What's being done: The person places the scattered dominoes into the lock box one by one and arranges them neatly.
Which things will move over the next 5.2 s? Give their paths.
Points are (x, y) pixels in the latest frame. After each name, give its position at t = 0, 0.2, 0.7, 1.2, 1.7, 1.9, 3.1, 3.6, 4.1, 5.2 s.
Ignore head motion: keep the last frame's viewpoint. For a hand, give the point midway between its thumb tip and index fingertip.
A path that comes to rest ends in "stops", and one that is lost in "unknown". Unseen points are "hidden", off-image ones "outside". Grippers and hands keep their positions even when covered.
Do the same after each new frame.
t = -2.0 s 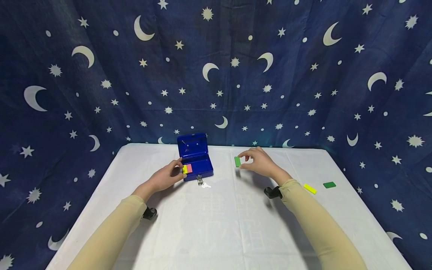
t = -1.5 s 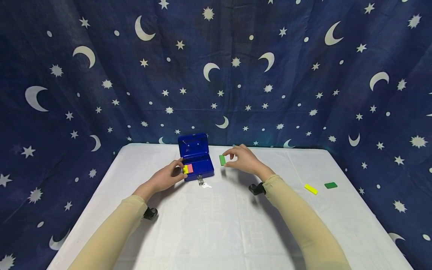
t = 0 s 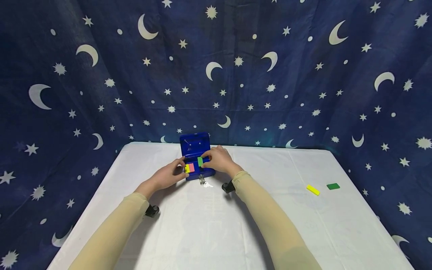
right hand: (202, 162) (201, 164) (200, 166) (199, 167) (198, 167) (198, 167) (200, 163) (211, 158) (231, 157) (283, 166)

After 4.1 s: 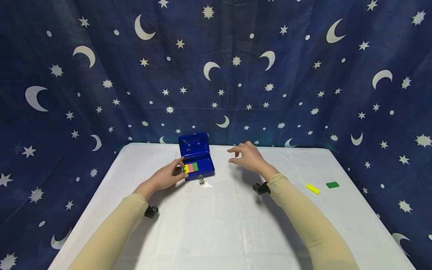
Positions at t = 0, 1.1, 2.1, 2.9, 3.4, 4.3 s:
right hand: (230, 157) (282, 165) (339, 184) (341, 189) stops

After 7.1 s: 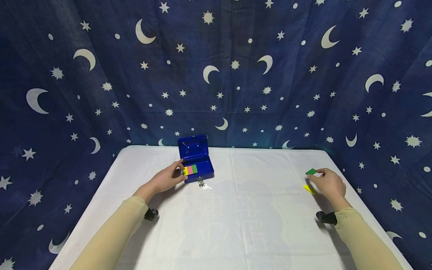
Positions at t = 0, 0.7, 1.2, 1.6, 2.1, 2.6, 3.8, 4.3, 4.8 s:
dark green domino: (311, 172) (292, 167) (277, 163) (265, 161) (252, 161) (242, 162) (212, 161) (203, 162) (199, 165)
right hand: (318, 176) (297, 168) (281, 164) (269, 162) (256, 162) (245, 164) (214, 162) (205, 163) (201, 166)

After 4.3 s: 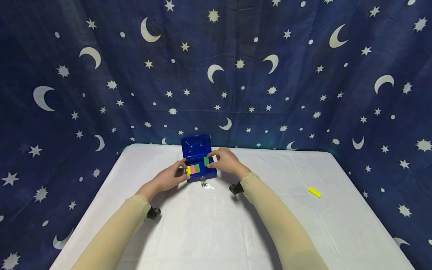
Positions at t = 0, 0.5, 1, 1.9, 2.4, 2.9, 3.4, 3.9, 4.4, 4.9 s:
right hand: (208, 162) (204, 166) (204, 167) (204, 168) (204, 168) (203, 168) (205, 163) (219, 163) (246, 166) (265, 172)

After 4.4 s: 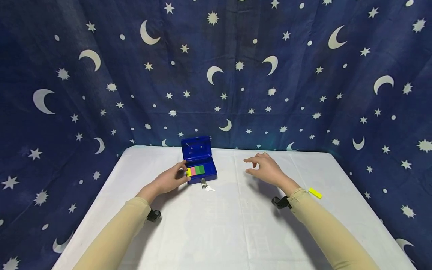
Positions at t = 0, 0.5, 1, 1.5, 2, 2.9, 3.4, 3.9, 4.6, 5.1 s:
right hand: (247, 167) (265, 173) (288, 179) (310, 186) (325, 193) (319, 199) (314, 194) stops

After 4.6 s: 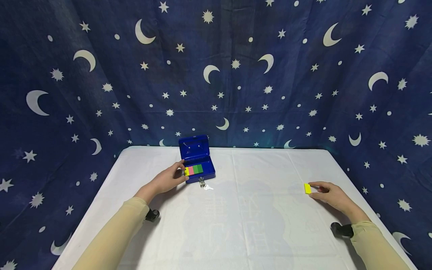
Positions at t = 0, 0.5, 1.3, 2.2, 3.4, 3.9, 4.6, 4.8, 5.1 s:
yellow domino: (308, 188) (308, 188) (307, 188) (296, 179) (265, 168) (250, 164) (235, 162) (232, 162) (227, 161)
right hand: (312, 191) (312, 191) (312, 192) (299, 181) (268, 169) (253, 166) (238, 164) (234, 163) (229, 161)

